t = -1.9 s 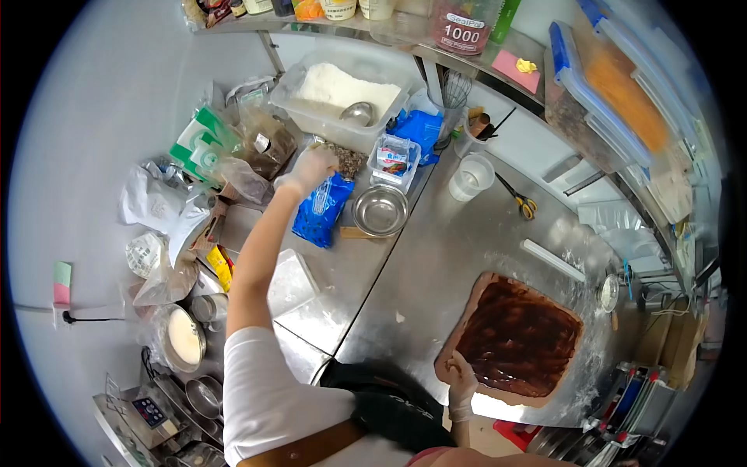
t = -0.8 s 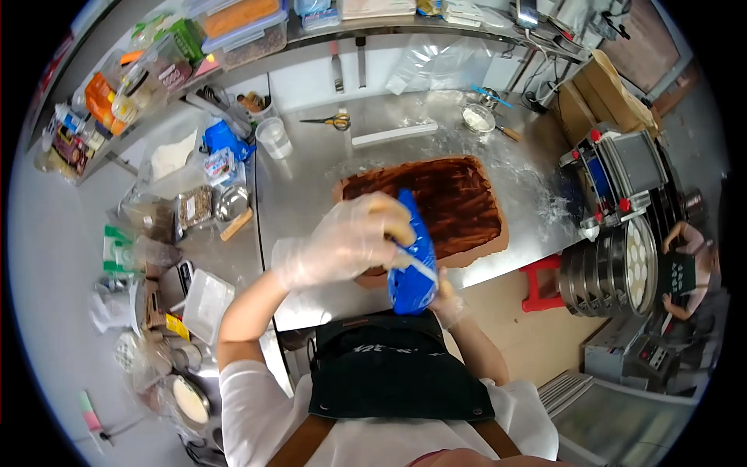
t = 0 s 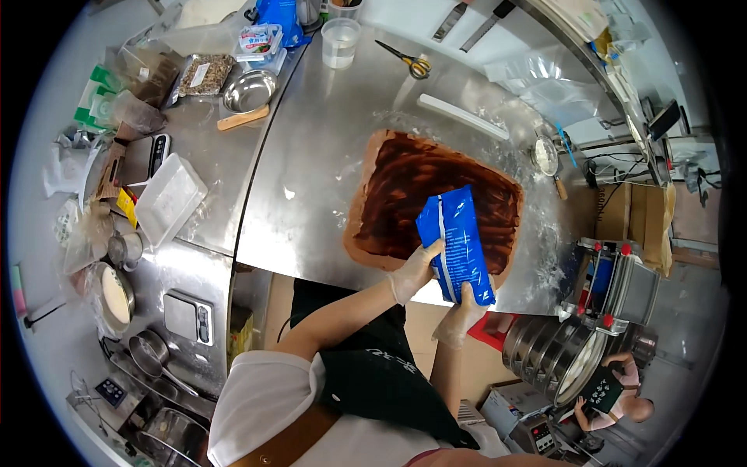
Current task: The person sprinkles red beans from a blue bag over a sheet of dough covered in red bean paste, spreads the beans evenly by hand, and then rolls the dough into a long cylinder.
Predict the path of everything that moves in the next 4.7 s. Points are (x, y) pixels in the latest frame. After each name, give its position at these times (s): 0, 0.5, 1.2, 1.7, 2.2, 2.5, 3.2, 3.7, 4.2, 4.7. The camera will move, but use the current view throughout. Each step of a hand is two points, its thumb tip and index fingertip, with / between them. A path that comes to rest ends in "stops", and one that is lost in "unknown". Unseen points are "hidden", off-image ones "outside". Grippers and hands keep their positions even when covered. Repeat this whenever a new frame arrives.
blue plastic bag of beans: (456, 245) (473, 257) (498, 282) (529, 291) (537, 300) (517, 284) (462, 226) (455, 200) (470, 200) (496, 219)
left hand: (443, 241)/(453, 239) (452, 242)/(468, 244) (484, 260)/(500, 270) (516, 266)/(528, 277) (529, 277)/(531, 290) (502, 264)/(513, 275) (428, 204)/(460, 213) (424, 178)/(457, 190) (440, 171)/(468, 184) (472, 196)/(491, 207)
right hand: (467, 286)/(485, 276) (478, 300)/(493, 294) (493, 325)/(504, 326) (515, 332)/(526, 336) (521, 337)/(531, 343) (508, 327)/(520, 330) (473, 272)/(493, 270) (464, 250)/(488, 253) (478, 247)/(498, 249) (503, 261)/(520, 264)

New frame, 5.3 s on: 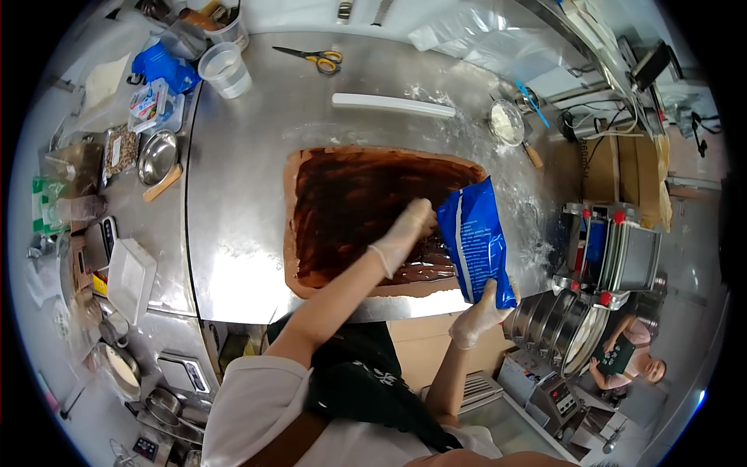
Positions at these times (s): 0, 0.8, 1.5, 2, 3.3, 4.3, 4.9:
blue plastic bag of beans: (476, 242) (495, 238) (525, 237) (483, 209) (435, 265) (397, 308) (438, 307)
left hand: (432, 202)/(439, 198) (461, 208)/(457, 198) (501, 200)/(503, 192) (448, 176)/(450, 165) (401, 224)/(405, 215) (367, 267)/(370, 258) (415, 267)/(419, 262)
right hand: (492, 284)/(507, 280) (514, 275)/(534, 272) (538, 277)/(558, 280) (502, 246)/(525, 243) (456, 310)/(481, 309) (415, 344)/(438, 341) (449, 347)/(470, 349)

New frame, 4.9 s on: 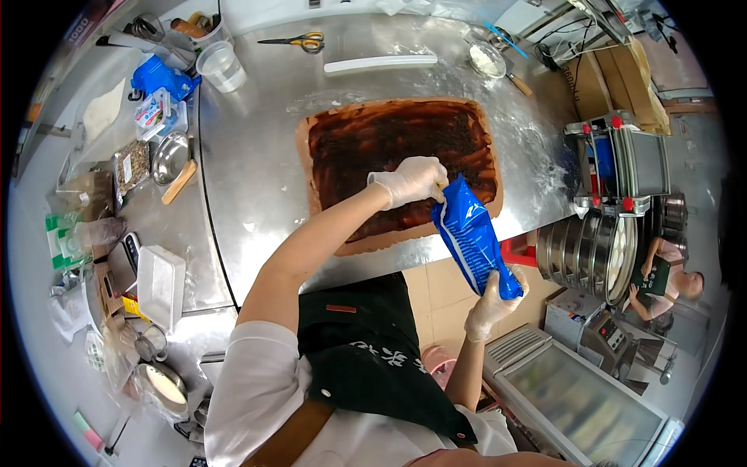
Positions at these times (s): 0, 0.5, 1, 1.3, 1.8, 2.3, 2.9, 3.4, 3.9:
blue plastic bag of beans: (470, 235) (500, 237) (526, 230) (536, 207) (533, 167) (511, 172) (475, 134) (515, 136) (453, 141)
left hand: (438, 202)/(441, 196) (475, 200)/(475, 193) (505, 196)/(508, 189) (512, 173)/(511, 166) (507, 134)/(505, 128) (476, 147)/(476, 141) (434, 109)/(430, 102) (480, 106)/(480, 101) (409, 118)/(405, 109)
right hand: (491, 274)/(512, 271) (517, 272)/(536, 272) (541, 265)/(556, 265) (551, 240)/(567, 241) (553, 199)/(569, 198) (533, 203)/(551, 198) (505, 159)/(524, 151) (542, 165)/(557, 165) (485, 165)/(507, 154)

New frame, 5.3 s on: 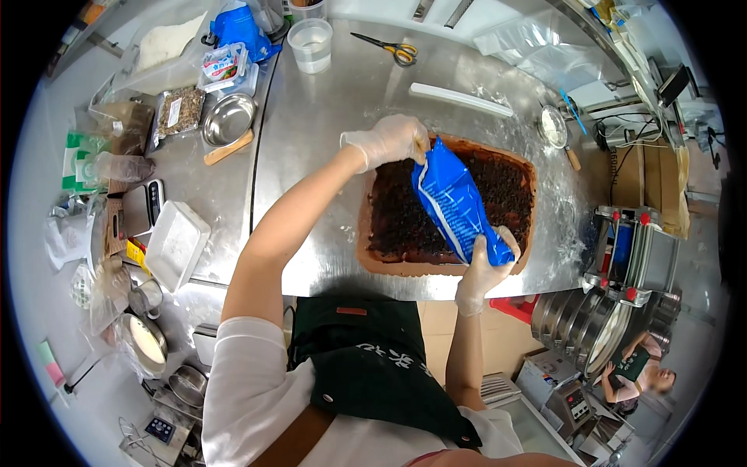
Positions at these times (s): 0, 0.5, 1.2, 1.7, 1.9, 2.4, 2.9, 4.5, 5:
blue plastic bag of beans: (455, 201) (457, 180) (495, 193) (511, 247) (516, 250) (495, 262) (473, 277) (539, 262) (559, 262)
left hand: (417, 167)/(416, 157) (424, 146)/(424, 138) (461, 158)/(460, 151) (485, 211)/(485, 205) (492, 211)/(491, 205) (469, 228)/(471, 222) (443, 243)/(445, 237) (523, 223)/(526, 218) (543, 227)/(543, 221)
right hand: (477, 238)/(502, 233) (482, 213)/(506, 208) (518, 230)/(537, 229) (530, 283)/(545, 283) (530, 288)/(547, 289) (510, 293)/(529, 290) (492, 309)/(510, 308) (550, 295)/(564, 298) (571, 296)/(581, 299)

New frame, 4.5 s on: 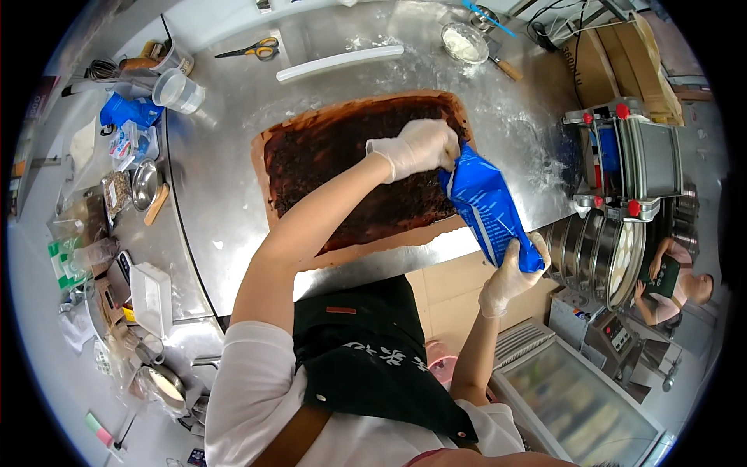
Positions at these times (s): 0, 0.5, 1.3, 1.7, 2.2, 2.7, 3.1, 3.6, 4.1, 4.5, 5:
blue plastic bag of beans: (486, 205) (516, 196) (464, 122) (432, 112) (405, 108) (407, 139) (453, 170) (452, 160) (465, 183) (475, 191) (410, 208)
left hand: (451, 165)/(453, 157) (482, 161)/(480, 153) (406, 102)/(405, 93) (372, 99)/(372, 90) (344, 101)/(343, 94) (355, 117)/(350, 111) (459, 133)/(457, 122) (410, 118)/(409, 104) (413, 142)/(414, 128) (423, 150)/(423, 139) (354, 181)/(355, 171)
right hand: (513, 242)/(534, 240) (546, 235)/(561, 235) (503, 139)/(521, 134) (474, 125)/(493, 117) (454, 126)/(469, 116) (462, 155)/(472, 149) (476, 182)/(457, 166) (484, 203)/(497, 184) (494, 225)/(520, 218) (505, 237)/(525, 228) (450, 248)/(472, 232)

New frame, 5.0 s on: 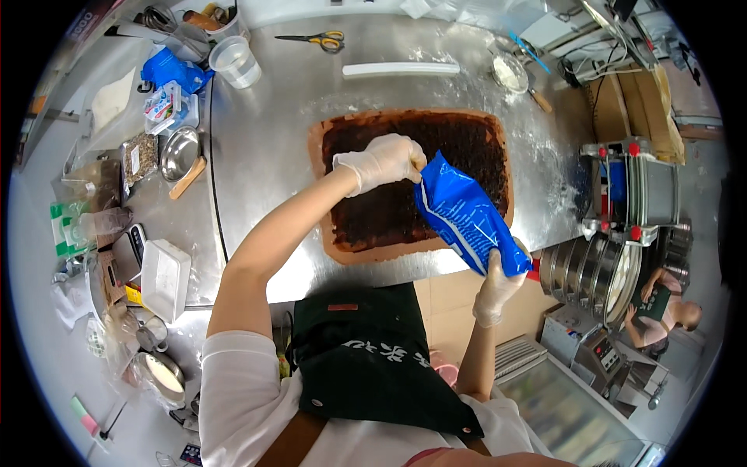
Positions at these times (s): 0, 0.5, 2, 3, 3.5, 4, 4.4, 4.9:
blue plastic bag of beans: (465, 214) (466, 176) (409, 141) (550, 194) (502, 223) (425, 196) (182, 155) (134, 212)
left hand: (416, 183)/(417, 173) (412, 140)/(411, 132) (359, 115)/(359, 108) (513, 152)/(517, 145) (492, 189)/(488, 183) (434, 184)/(416, 169) (173, 164)/(170, 151) (116, 214)/(100, 211)
right hand: (494, 252)/(513, 240) (497, 222)/(518, 209) (445, 170)/(459, 161) (572, 237)/(582, 233) (528, 251)/(522, 240) (454, 212)/(418, 195) (379, 211)/(362, 209) (324, 199)/(320, 185)

